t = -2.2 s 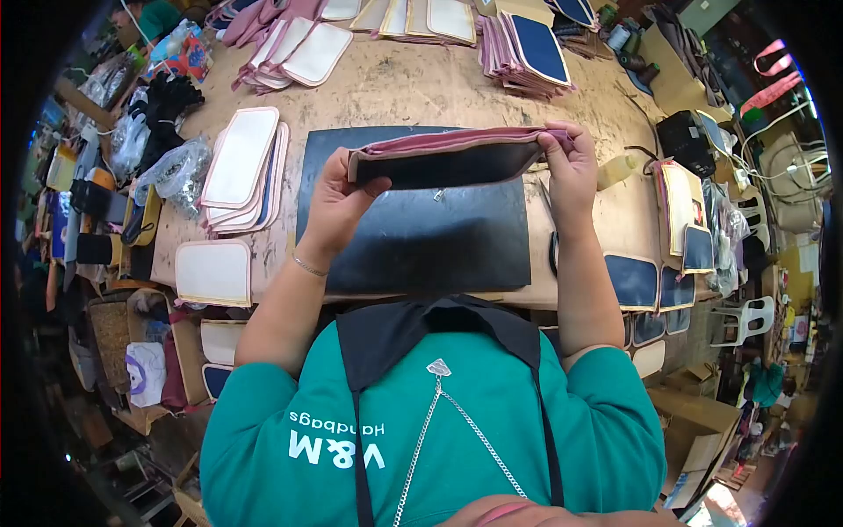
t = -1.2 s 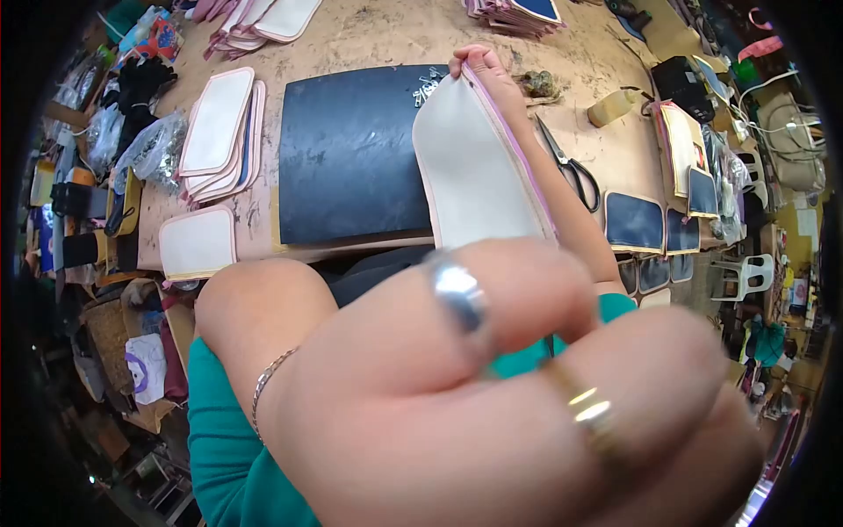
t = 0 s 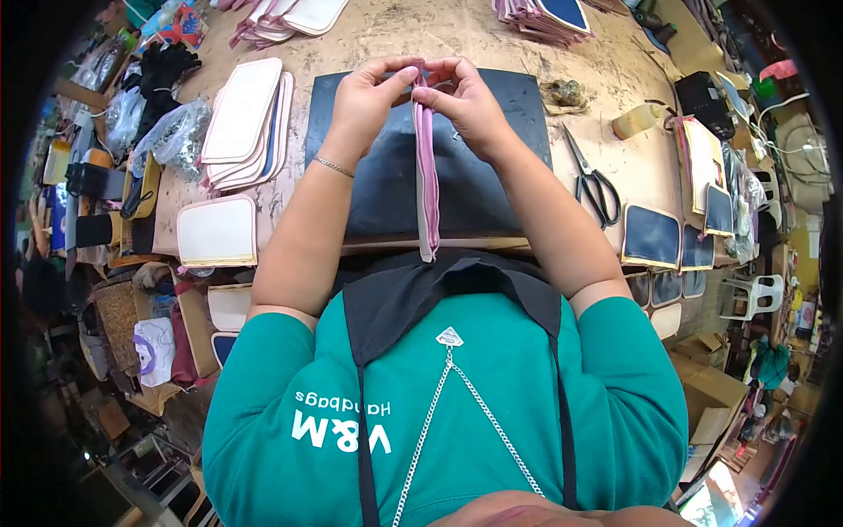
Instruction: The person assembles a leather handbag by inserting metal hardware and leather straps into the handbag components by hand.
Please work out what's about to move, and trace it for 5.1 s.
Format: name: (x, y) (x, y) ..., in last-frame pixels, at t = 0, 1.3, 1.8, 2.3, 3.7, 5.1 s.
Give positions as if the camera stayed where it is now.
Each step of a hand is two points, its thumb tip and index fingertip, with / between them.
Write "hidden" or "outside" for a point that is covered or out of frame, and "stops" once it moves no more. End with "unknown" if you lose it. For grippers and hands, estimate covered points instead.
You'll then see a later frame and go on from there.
cream and navy pouch with pink zipper: (425, 169) (436, 176) (406, 159) (416, 164) stops
left hand: (412, 69)/(417, 63) (395, 71)/(398, 67) (395, 68)/(396, 67) (401, 78)/(404, 71) (400, 72)/(397, 68) (410, 66)/(413, 60)
right hand: (416, 92)/(423, 70) (429, 98)/(418, 91) (446, 236)/(421, 240) (462, 128)/(465, 122) (439, 74)/(438, 75) (423, 81)/(423, 72)

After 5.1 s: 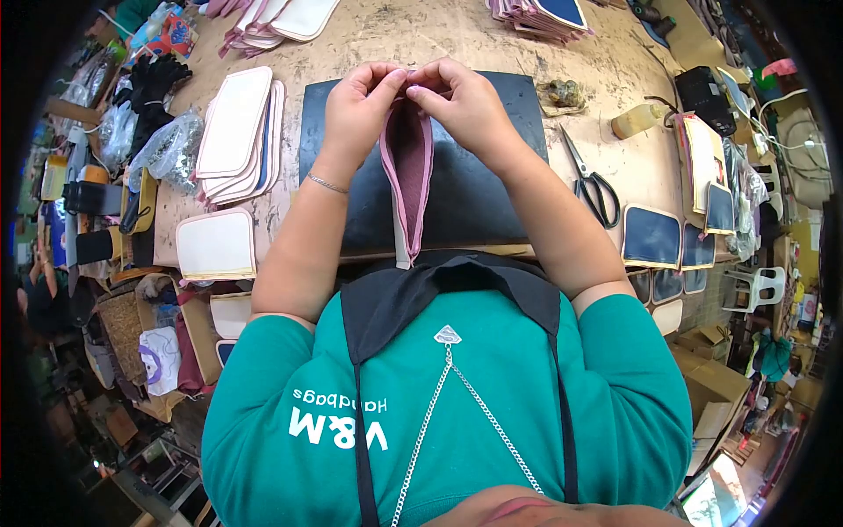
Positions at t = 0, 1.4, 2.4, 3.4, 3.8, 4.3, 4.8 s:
cream and navy pouch with pink zipper: (407, 178) (410, 175) (411, 172) (419, 249) (411, 252) (418, 245) (418, 238)
black-handled scissors: (586, 178) (586, 178) (586, 178) (569, 173) (559, 169) (564, 165) (558, 208)
left hand: (400, 77)/(403, 69) (402, 80)/(401, 76) (419, 82)/(426, 80) (488, 208)/(494, 187) (494, 211)/(492, 195) (497, 201)/(494, 196) (488, 189)/(491, 187)
right hand: (413, 91)/(413, 81) (414, 81)/(412, 75) (562, 173)/(568, 158) (514, 231)/(532, 184) (506, 206)/(528, 175) (510, 197)/(534, 171) (545, 254)/(560, 208)

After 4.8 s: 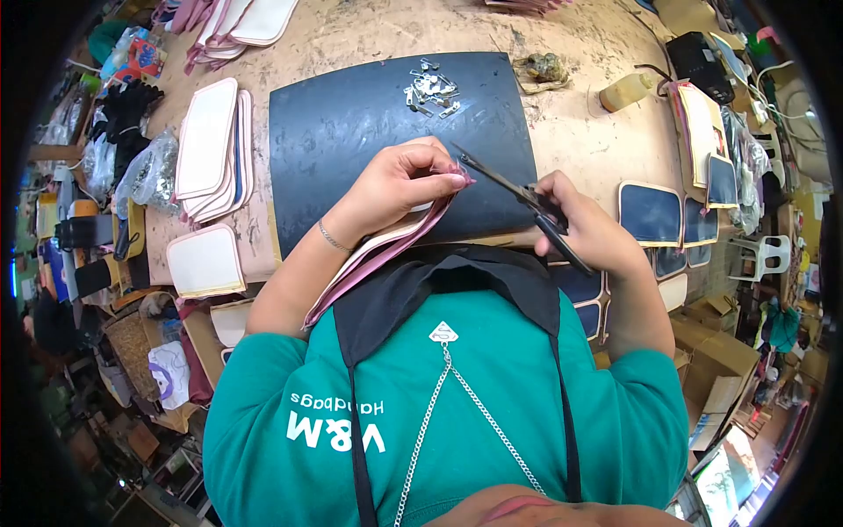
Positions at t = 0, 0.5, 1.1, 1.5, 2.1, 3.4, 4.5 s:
cream and navy pouch with pink zipper: (385, 246) (385, 250) (387, 249) (379, 238) (361, 231) (401, 194) (389, 191)
black-handled scissors: (533, 203) (537, 210) (575, 166) (592, 158) stops
metal zipper slider: (465, 159) (465, 159) (465, 159) (465, 159) hidden (447, 116) (430, 89)
left hand: (456, 186)/(459, 183) (459, 198)/(457, 196) (466, 187)/(473, 183) (398, 117)/(407, 109) (406, 133)/(402, 133) (409, 99)/(408, 86) (415, 100)/(412, 84)
right hand: (527, 250)/(542, 197) (537, 258)/(553, 204) (571, 189)/(588, 179) (596, 179)/(614, 167) (410, 157)/(417, 137) (461, 128)/(455, 115) (431, 88)/(428, 89)

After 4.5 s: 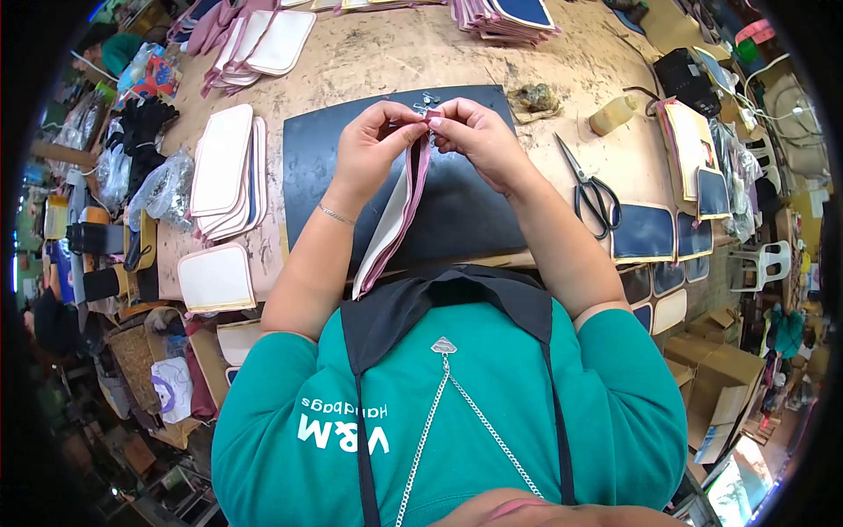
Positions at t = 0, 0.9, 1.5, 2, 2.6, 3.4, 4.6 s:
metal zipper slider: (432, 121) (429, 112) (425, 115) (414, 117) (406, 135) stops
left hand: (419, 131)/(416, 117) (424, 128)/(411, 107) (419, 124)/(411, 116) (401, 116)/(406, 104) (396, 126)/(402, 113) (402, 121)/(394, 116) (397, 124)/(382, 132)
right hand: (432, 120)/(430, 121) (440, 122)/(435, 110) (442, 123)/(434, 111) (421, 117)/(415, 112) (410, 131)/(416, 131) (414, 119)/(424, 111) (426, 127)/(411, 117)

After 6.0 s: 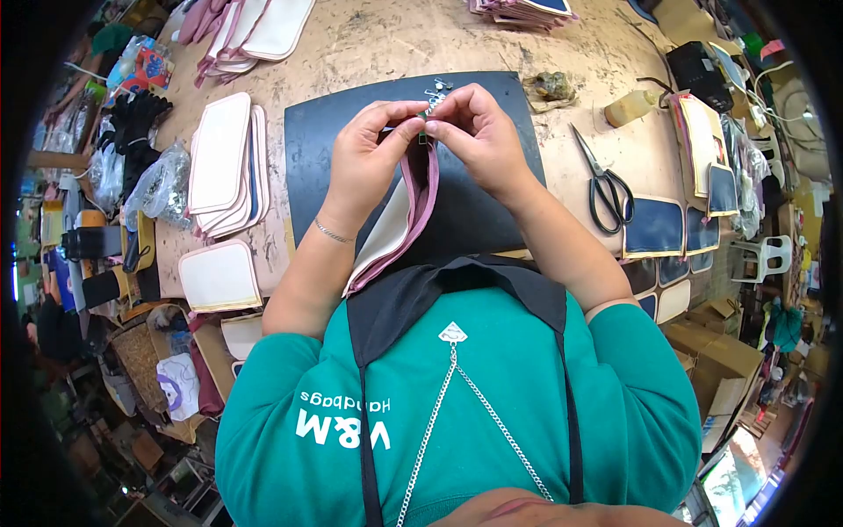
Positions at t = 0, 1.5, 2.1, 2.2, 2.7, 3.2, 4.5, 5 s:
cream and navy pouch with pink zipper: (400, 215) (400, 211) (395, 215) (398, 206) (469, 191) (465, 208) (465, 242) (430, 261)
metal zipper slider: (423, 136) (425, 116) hidden hidden hidden (428, 211) (434, 224) (426, 240)
left hand: (416, 124)/(422, 107) (406, 120)/(409, 115) (401, 112)/(402, 111) (408, 102)/(408, 94) (401, 117)/(403, 124) (424, 231)/(401, 237) (418, 227)/(407, 231) (416, 247)/(412, 251)
right hand: (430, 127)/(439, 112) (426, 125)/(421, 113) (422, 139)/(421, 111) (428, 134)/(430, 91) (453, 147)/(444, 134) (439, 216)/(440, 214) (449, 227)/(453, 232) (433, 243)/(441, 254)

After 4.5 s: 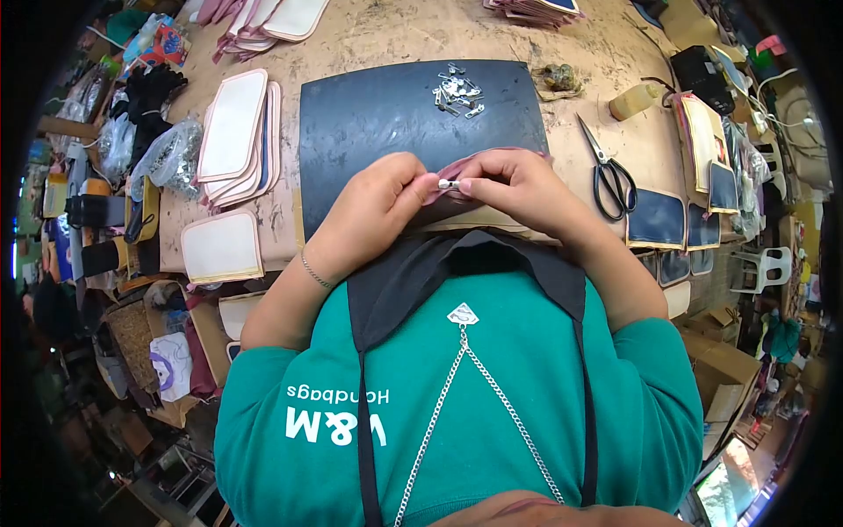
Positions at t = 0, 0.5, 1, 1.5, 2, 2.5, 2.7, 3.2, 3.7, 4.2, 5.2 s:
cream and navy pouch with pink zipper: (477, 198) (442, 216) (450, 207) (417, 157) (231, 120) (231, 122) (227, 137) stops
cream and navy pouch with pink zipper: (553, 4) (553, 4) (553, 4) (553, 4) outside outside (505, 7) (425, 166) (410, 180) (410, 172) (365, 148)
metal zipper slider: (447, 184) (437, 200) (425, 171) (412, 141) hidden hidden hidden hidden hidden hidden hidden
left hand: (431, 185)/(419, 191) (428, 204)/(424, 212) (392, 194)/(373, 215) (406, 155)/(407, 119) (249, 149)/(219, 143) (251, 149)/(221, 137) (343, 112)/(307, 59) (403, 97)/(402, 72) (377, 70)/(386, 69) (378, 64)/(387, 66) (333, 61)/(348, 66)
right hand: (461, 187)/(464, 194) (445, 203)/(452, 216) (527, 215)/(525, 211) (434, 146)/(437, 138) outside outside outside (420, 110)/(402, 116) (387, 82)/(385, 54) (394, 76)/(396, 59) (430, 221)/(387, 224)

